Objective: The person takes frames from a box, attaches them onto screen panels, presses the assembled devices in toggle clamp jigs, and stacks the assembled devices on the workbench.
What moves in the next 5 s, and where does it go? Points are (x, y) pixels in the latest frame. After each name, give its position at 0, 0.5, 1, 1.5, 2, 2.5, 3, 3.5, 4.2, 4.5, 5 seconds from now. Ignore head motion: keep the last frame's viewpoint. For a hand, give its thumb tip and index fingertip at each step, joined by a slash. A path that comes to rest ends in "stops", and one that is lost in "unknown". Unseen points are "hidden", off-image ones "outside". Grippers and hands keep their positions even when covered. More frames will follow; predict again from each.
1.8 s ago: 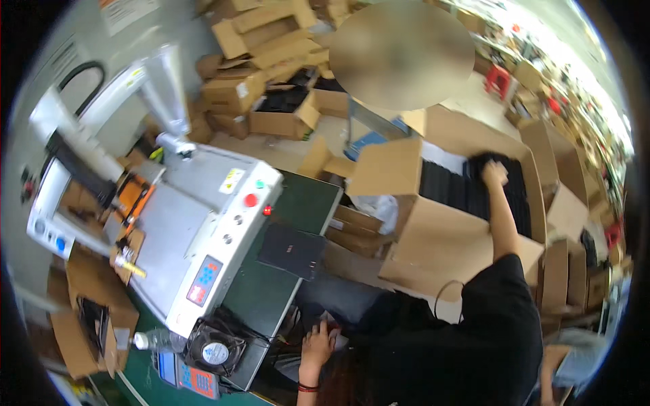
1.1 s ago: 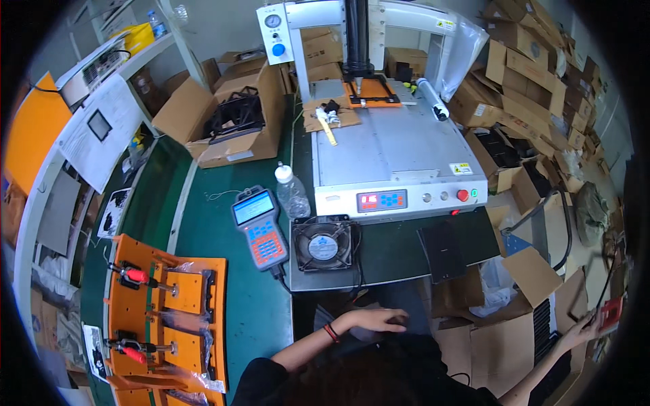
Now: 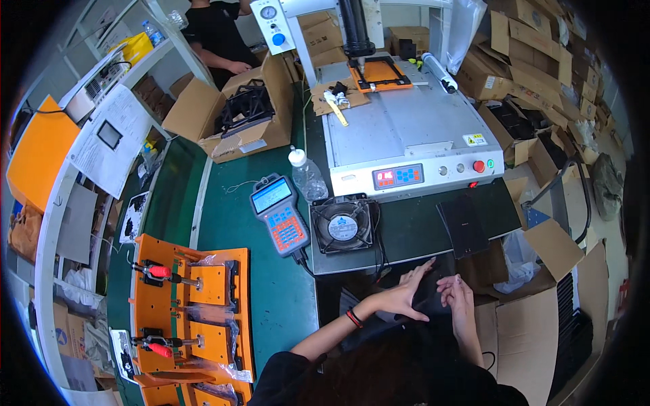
black plastic frame: (379, 73) (379, 73) (379, 73) (379, 73) (379, 73) (379, 73) (379, 73) (379, 73) (396, 112) (329, 96) (305, 298)
black plastic frame: (432, 287) (426, 284) (421, 284) (425, 293) (422, 291) (430, 302) (410, 306) (429, 288) (529, 187) (430, 80) (400, 109)
left hand: (425, 320)/(432, 258) (426, 312)/(430, 259) (425, 312)/(430, 260) (424, 337)/(428, 274) (392, 331)/(301, 169) (349, 380)/(187, 178) unknown
right hand: (450, 280)/(445, 283) (445, 284)/(446, 290) (440, 284)/(443, 288) (441, 284)/(446, 289) (433, 277)/(437, 281) (435, 281)/(439, 285) (425, 285)/(431, 288) (447, 291)/(451, 290) (527, 236)/(533, 234) (443, 121)/(448, 112) (412, 134)/(415, 124)

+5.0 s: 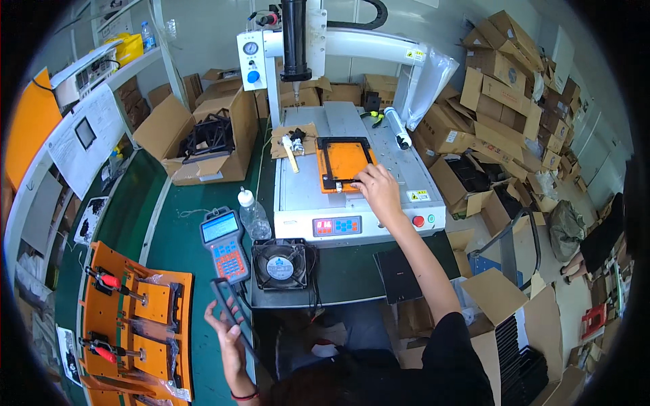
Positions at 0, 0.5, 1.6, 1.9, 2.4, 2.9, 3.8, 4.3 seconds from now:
black plastic frame: (240, 327) (353, 294) (288, 272) (262, 264) (255, 267) (249, 269) (315, 292) (321, 293)
flat black screen panel: (400, 274) (400, 274) (400, 274) (400, 274) (400, 274) (395, 274) (347, 288) (345, 294)
left hand: (238, 325)/(216, 299) (363, 335)/(327, 280) (233, 269)/(319, 243) (202, 263)/(290, 229) unknown
right hand: (355, 187)/(359, 177) (373, 314)/(366, 231) (420, 230)/(436, 214) (420, 232)/(435, 216) (421, 230)/(436, 214) (384, 300)/(395, 267) (359, 324)/(353, 314) (355, 332)/(347, 325)

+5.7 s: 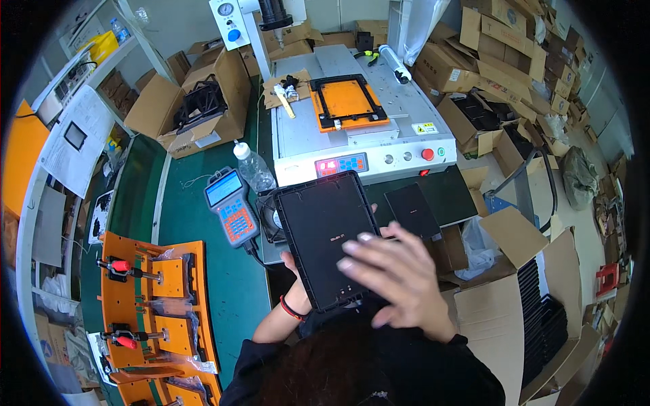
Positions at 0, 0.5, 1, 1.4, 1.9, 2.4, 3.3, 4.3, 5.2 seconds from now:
black plastic frame: (330, 241) (336, 239) (308, 265) (273, 316) (212, 370) (208, 361) (240, 313) (200, 329) (187, 328)
flat black screen panel: (331, 241) (337, 238) (308, 263) (272, 314) (215, 363) (212, 355) (242, 311) (201, 327) (188, 325)
red toggle clamp handle: (126, 342) (126, 342) (126, 342) (126, 342) (126, 342) (126, 342) (86, 322) (88, 331) (88, 331)
left hand: (274, 251)/(338, 204) (271, 244)/(368, 208) (252, 293)/(320, 222) (241, 359)/(261, 276) (239, 395)/(199, 327) (238, 404)/(186, 331) (89, 316)/(88, 306) (257, 387)/(245, 388) (196, 354)/(189, 352)
right hand: (362, 315)/(349, 257) (428, 177)/(441, 159) (439, 164)/(444, 152) (324, 349)/(282, 323) (265, 319)/(254, 313) (252, 334)/(249, 349) (268, 306)/(281, 315) (201, 328)/(217, 332) (192, 324)/(195, 326)

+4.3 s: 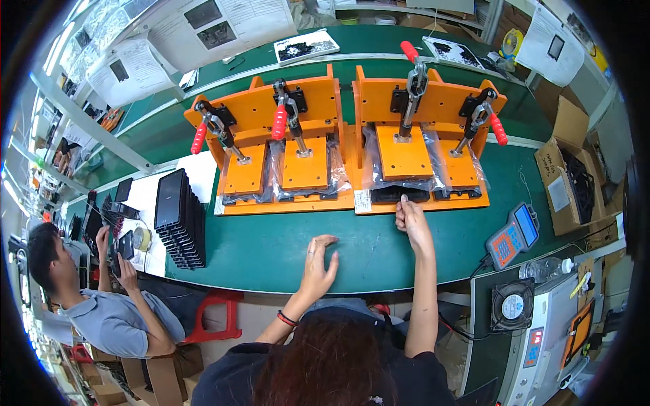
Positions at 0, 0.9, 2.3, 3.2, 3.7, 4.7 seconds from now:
black plastic frame: (400, 191) (410, 182) hidden hidden hidden hidden
flat black screen panel: (400, 191) (410, 182) hidden hidden hidden hidden
assembled black frame with panel: hidden hidden (413, 178) (431, 239) (432, 242) (273, 246)
red toggle clamp handle: (409, 51) (409, 51) (409, 51) (422, 45) (440, 130) (431, 122)
left hand: (335, 253)/(333, 239) (377, 187)/(380, 179) (382, 183)/(384, 180) (452, 95)/(405, 48) (456, 141)/(445, 142) (267, 246)/(230, 217)
right hand: (402, 194)/(397, 211) (411, 186)/(406, 187) (415, 178)/(408, 180) (442, 282)/(438, 277) (443, 285)/(442, 288) (320, 278)/(313, 258)

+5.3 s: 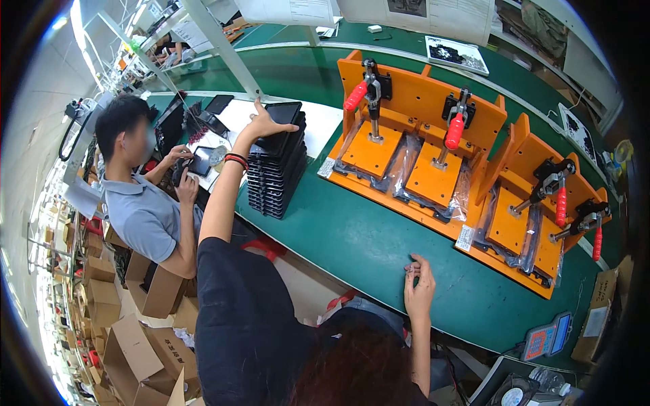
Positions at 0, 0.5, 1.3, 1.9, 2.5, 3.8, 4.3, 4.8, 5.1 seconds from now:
left hand: (297, 129)/(255, 98) (302, 134)/(262, 99) (351, 231)/(357, 198) (405, 317)/(428, 295) (442, 373)/(453, 382) outside (474, 401)/outside outside (423, 404)/outside
right hand: (411, 270)/(414, 256) (413, 268)/(414, 257) (416, 271)/(417, 259) (446, 324)/(449, 315) outside outside outside outside outside

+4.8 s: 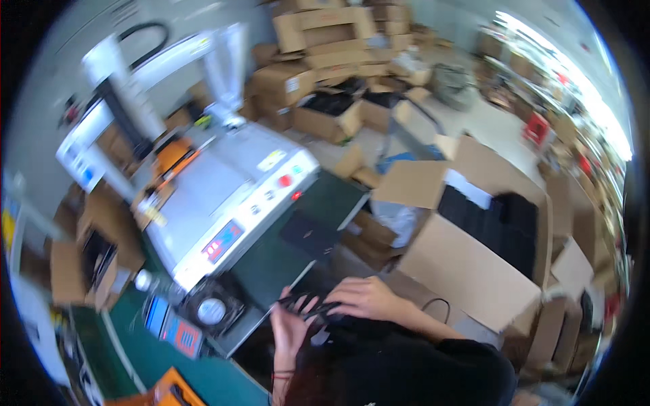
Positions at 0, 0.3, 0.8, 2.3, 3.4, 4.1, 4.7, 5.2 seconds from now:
black plastic frame: (175, 157) (175, 157) (175, 157) (175, 157) (175, 157) (196, 176) (115, 195) outside
black plastic frame: (308, 304) (347, 281) (341, 293) (340, 288) (328, 293) (355, 280) (245, 122) (191, 183)
left hand: (275, 304)/(291, 288) (311, 308)/(311, 299) (284, 271)/(270, 259) unknown
right hand: (334, 312)/(332, 300) (349, 277)/(352, 268) (348, 285)/(351, 279) (346, 295)/(351, 286) (343, 299)/(349, 289) (368, 289)/(373, 280) (268, 170)/(268, 151) (217, 199)/(215, 190)

